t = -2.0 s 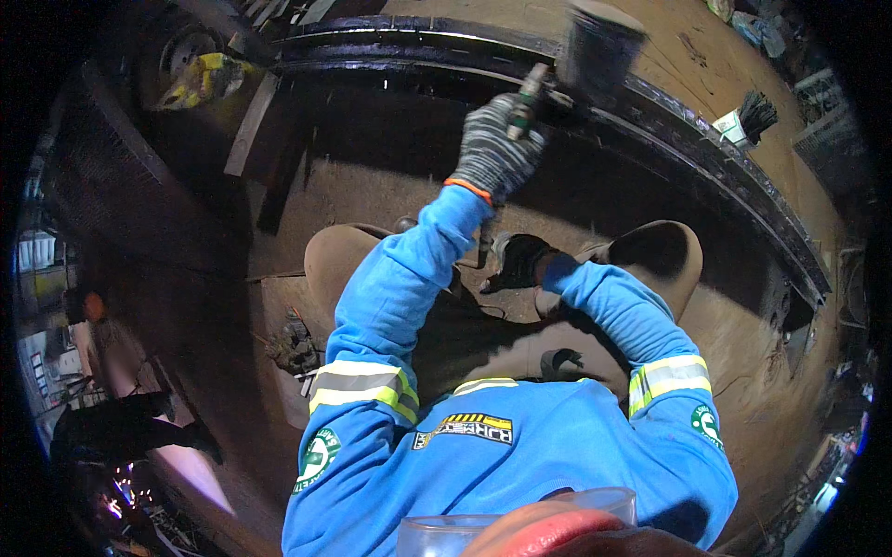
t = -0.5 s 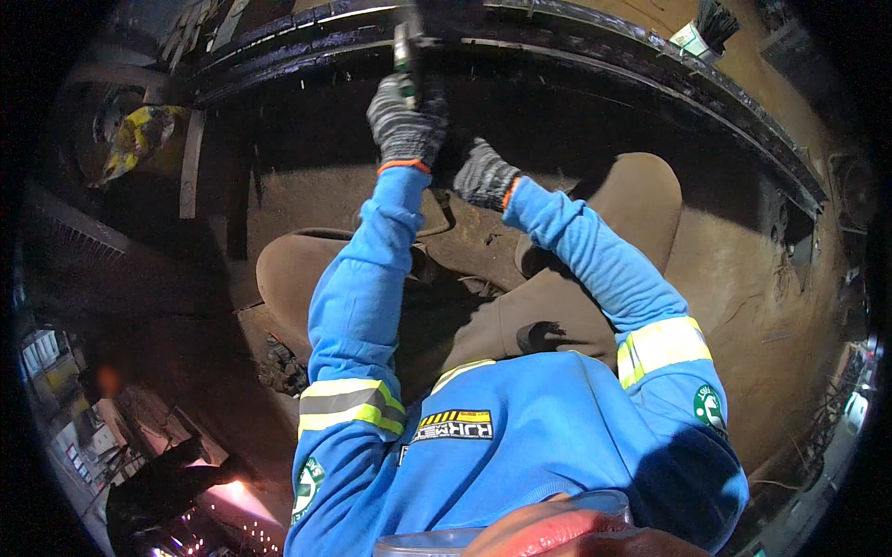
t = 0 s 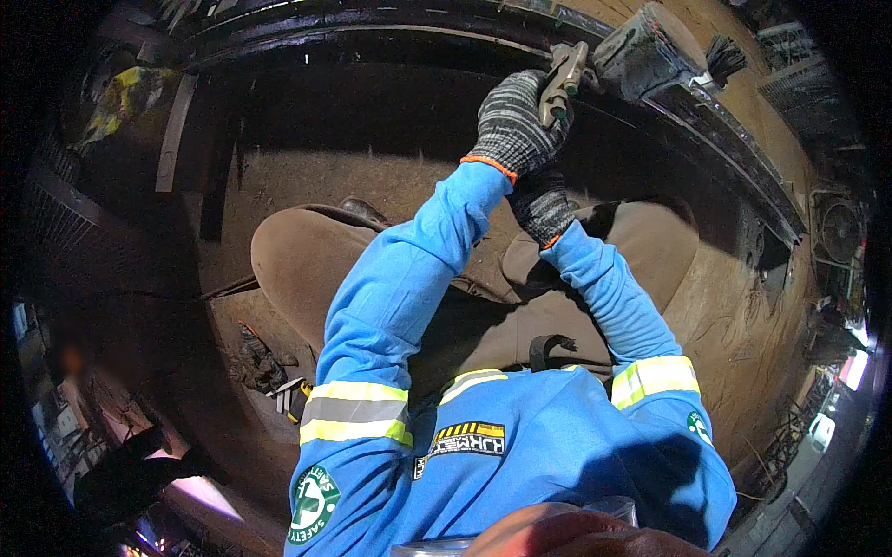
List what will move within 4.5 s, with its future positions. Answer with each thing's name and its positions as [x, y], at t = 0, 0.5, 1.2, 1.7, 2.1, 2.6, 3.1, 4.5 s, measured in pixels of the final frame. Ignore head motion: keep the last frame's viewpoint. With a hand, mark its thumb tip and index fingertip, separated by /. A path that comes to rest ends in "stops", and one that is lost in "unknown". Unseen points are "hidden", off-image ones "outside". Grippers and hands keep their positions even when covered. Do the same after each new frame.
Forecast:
paint spray gun with cup and air hose: [580, 72] [469, 43] [511, 40] [391, 8] [255, 21] outside outside outside
left hand: [560, 106]/[542, 84] [479, 79]/[443, 76] [511, 82]/[483, 69] [397, 40]/[377, 46] [271, 38]/[267, 37] [317, 33]/[312, 7] [335, 22]/[343, 11] [410, 15]/[431, 5]
right hand: [495, 176]/[496, 147] [468, 159]/[456, 134] [452, 176]/[451, 132] [379, 128]/[371, 111] [308, 125]/[315, 89] [295, 124]/[319, 91] [310, 123]/[331, 102] [342, 115]/[384, 78]

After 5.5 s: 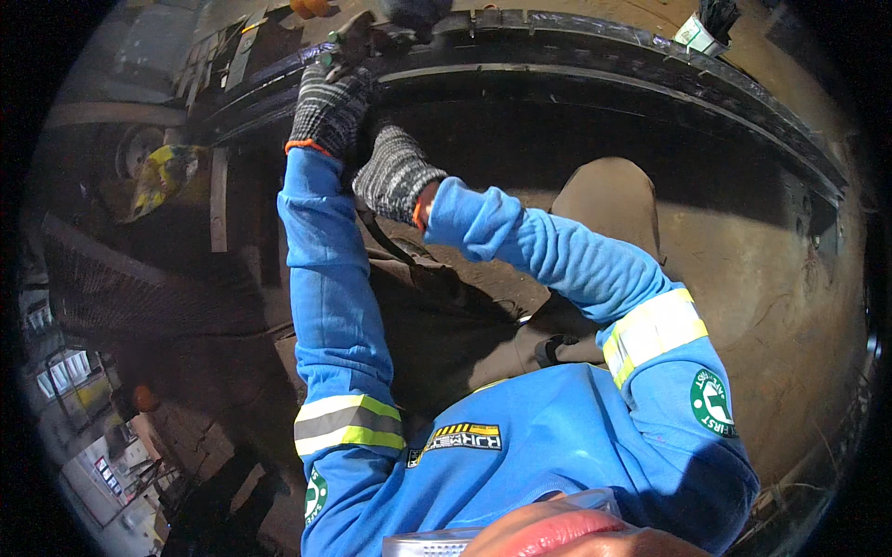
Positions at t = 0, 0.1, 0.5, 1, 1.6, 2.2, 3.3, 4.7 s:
paint spray gun with cup and air hose: [371, 42] [393, 28] [377, 36] [257, 91] [310, 69] [384, 43] [468, 36] [303, 66]
left hand: [368, 94]/[368, 75] [372, 80]/[384, 60] [365, 87]/[371, 70] [275, 115]/[269, 115] [315, 117]/[316, 93] [361, 104]/[370, 87] [452, 103]/[448, 71] [309, 108]/[304, 98]
right hand: [352, 178]/[373, 148] [354, 175]/[380, 140] [343, 170]/[363, 140] [291, 192]/[305, 164] [310, 188]/[331, 154] [342, 181]/[360, 144] [393, 183]/[419, 134] [317, 191]/[335, 164]

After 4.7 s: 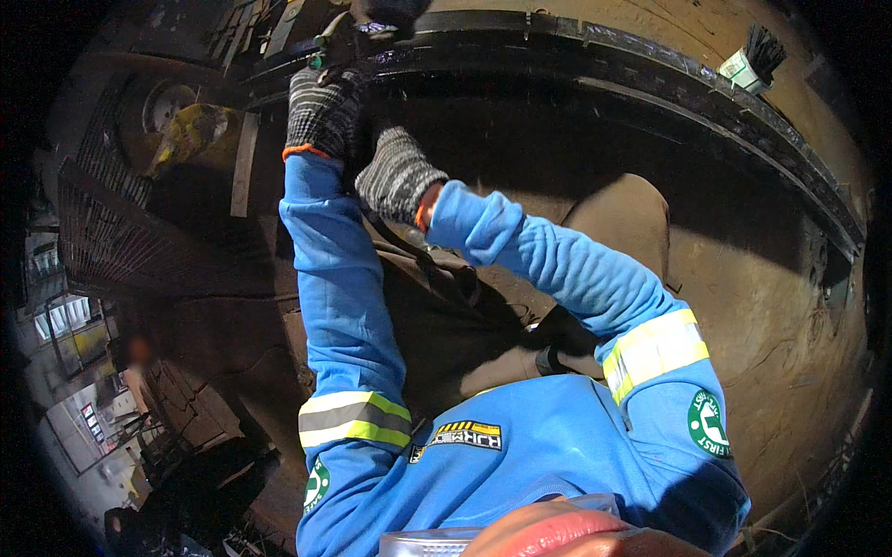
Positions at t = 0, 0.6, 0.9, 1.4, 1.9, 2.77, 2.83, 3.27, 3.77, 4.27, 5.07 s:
paint spray gun with cup and air hose: [348, 47] [328, 29] [417, 15] outside [375, 14] [511, 2] [503, 17] [373, 33] [447, 24] [314, 71] [298, 85]
long black steel channel beam: [557, 45] [557, 45] [557, 45] [557, 45] [557, 45] [557, 45] [557, 45] [557, 45] [557, 45] [578, 57] [562, 59]
left hand: [350, 91]/[346, 80] [344, 67]/[333, 49] [399, 59]/[407, 48] [419, 51]/[436, 32] [378, 55]/[371, 51] [459, 56]/[471, 41] [452, 66]/[464, 52] [380, 80]/[374, 69] [440, 76]/[445, 56] [322, 112]/[324, 101] [323, 124]/[323, 113]
right hand: [348, 177]/[369, 152] [339, 137]/[358, 104] [382, 139]/[408, 114] [383, 147]/[427, 90] [384, 147]/[386, 149] [405, 148]/[448, 105] [403, 156]/[443, 118] [385, 162]/[402, 146] [391, 189]/[407, 133] [643, 78]/[639, 36] [657, 97]/[659, 57]

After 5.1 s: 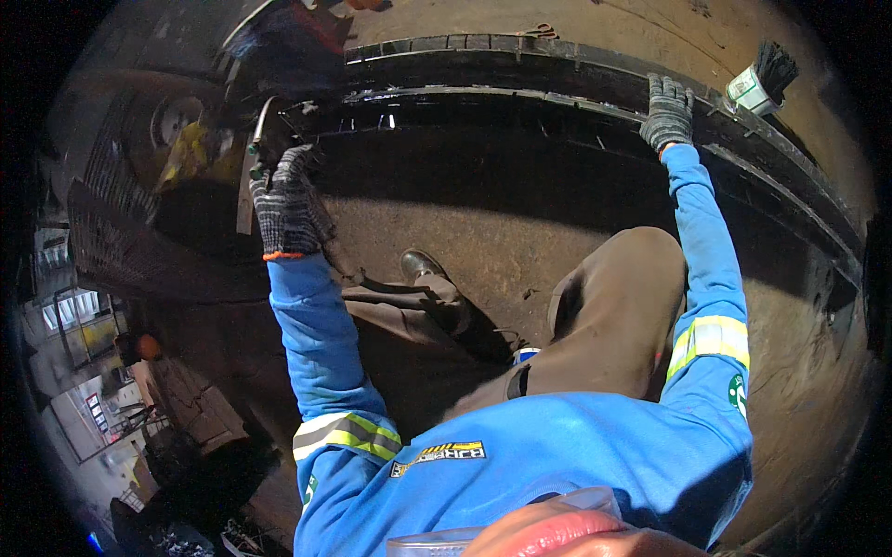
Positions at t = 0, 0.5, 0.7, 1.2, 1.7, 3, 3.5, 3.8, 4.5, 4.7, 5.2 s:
paint spray gun with cup and air hose: [284, 125] [255, 145] [267, 146] [382, 97] [434, 89] [465, 83] [308, 113] [316, 113] [363, 100] [376, 100] [286, 110]
left hand: [308, 162]/[309, 151] [267, 159]/[271, 154] [288, 161]/[289, 156] [362, 151]/[367, 132] [396, 141]/[412, 131] [422, 140]/[440, 126] [327, 132]/[321, 133] [327, 132]/[325, 132] [354, 142]/[359, 139] [356, 145]/[366, 132] [288, 134]/[288, 126]
right hand: [651, 117]/[654, 75] [644, 141]/[651, 86] [649, 144]/[658, 84] [464, 326]/[459, 291] [477, 304]/[470, 287] [476, 302]/[466, 289] [477, 297]/[470, 282] [472, 296]/[465, 281] stops

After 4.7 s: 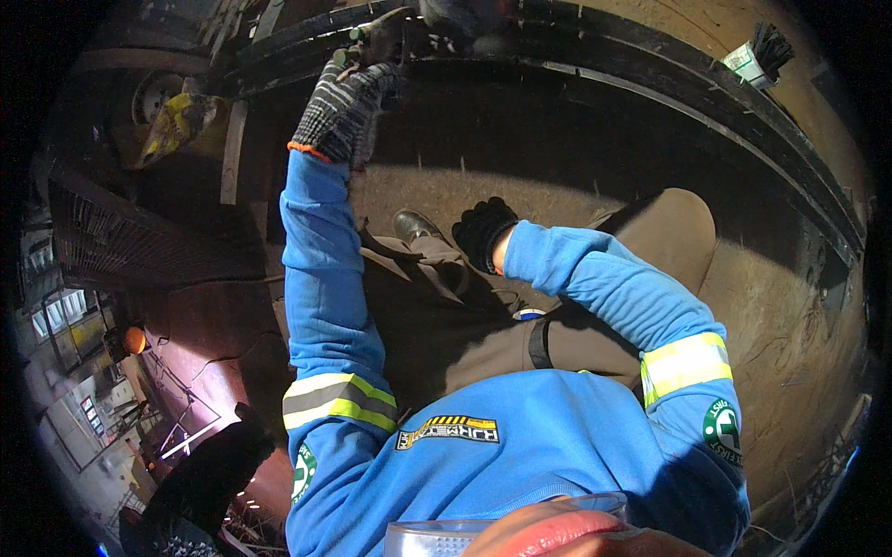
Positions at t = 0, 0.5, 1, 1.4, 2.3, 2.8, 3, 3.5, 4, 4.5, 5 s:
paint spray gun with cup and air hose: [401, 36] [294, 55] [361, 31] [268, 78] [318, 31] [293, 40] [264, 51] outside outside [293, 27] [309, 36]
left hand: [377, 79]/[387, 68] [295, 78]/[294, 73] [351, 78]/[358, 65] [292, 86]/[289, 86] [313, 62]/[326, 51] [299, 67]/[295, 62] [280, 63]/[272, 72] [380, 25]/[387, 16] [419, 28]/[426, 14] [309, 41]/[305, 47] [305, 64]/[312, 64]
right hand: [477, 249]/[470, 237] [481, 249]/[472, 239] [487, 247]/[479, 234] [491, 240]/[484, 232] [498, 245]/[496, 237] [494, 240]/[490, 229] [497, 232]/[492, 222] [506, 236]/[499, 216] [502, 248]/[494, 231] [646, 109]/[646, 46] [666, 78]/[668, 39]

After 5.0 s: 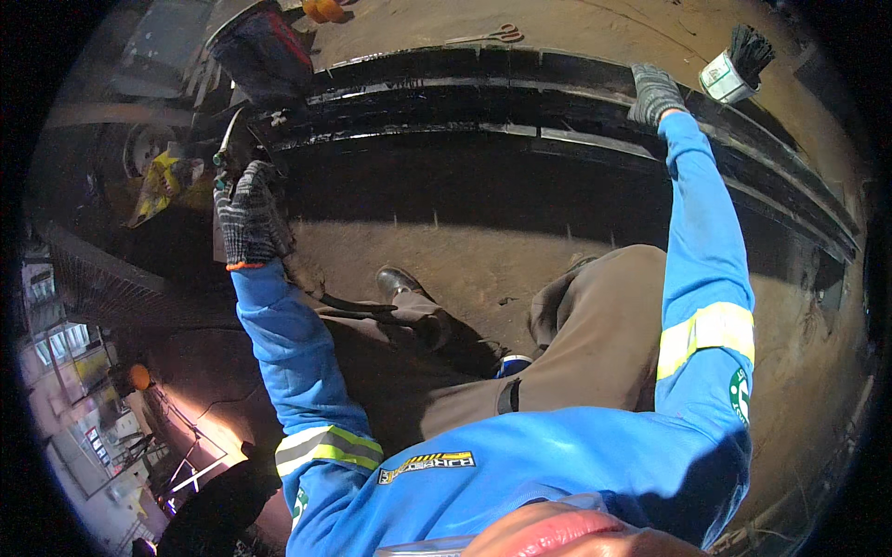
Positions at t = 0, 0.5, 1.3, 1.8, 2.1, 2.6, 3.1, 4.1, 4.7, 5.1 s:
paint spray gun with cup and air hose: [251, 134] [241, 148] [429, 79] [351, 93] [247, 127] [334, 87] [423, 69] [263, 122] [306, 101] [237, 131]
long black steel channel beam: [527, 89] [525, 86] [465, 172] stops
left hand: [251, 165]/[259, 162] [265, 170]/[266, 164] [399, 147]/[410, 129] [335, 135]/[348, 120] [263, 143]/[258, 139] [325, 125]/[334, 112] [387, 136]/[406, 114] [272, 151]/[275, 137] [293, 146]/[301, 124] [255, 145]/[251, 135]
right hand: [638, 110]/[638, 64] [637, 127]/[639, 76] [482, 352]/[483, 325] [478, 322]/[477, 303] [478, 323]/[475, 303] [475, 316]/[474, 295] [477, 314]/[478, 299] [560, 203]/[573, 157] [474, 308]/[478, 278] [469, 296]/[467, 284]

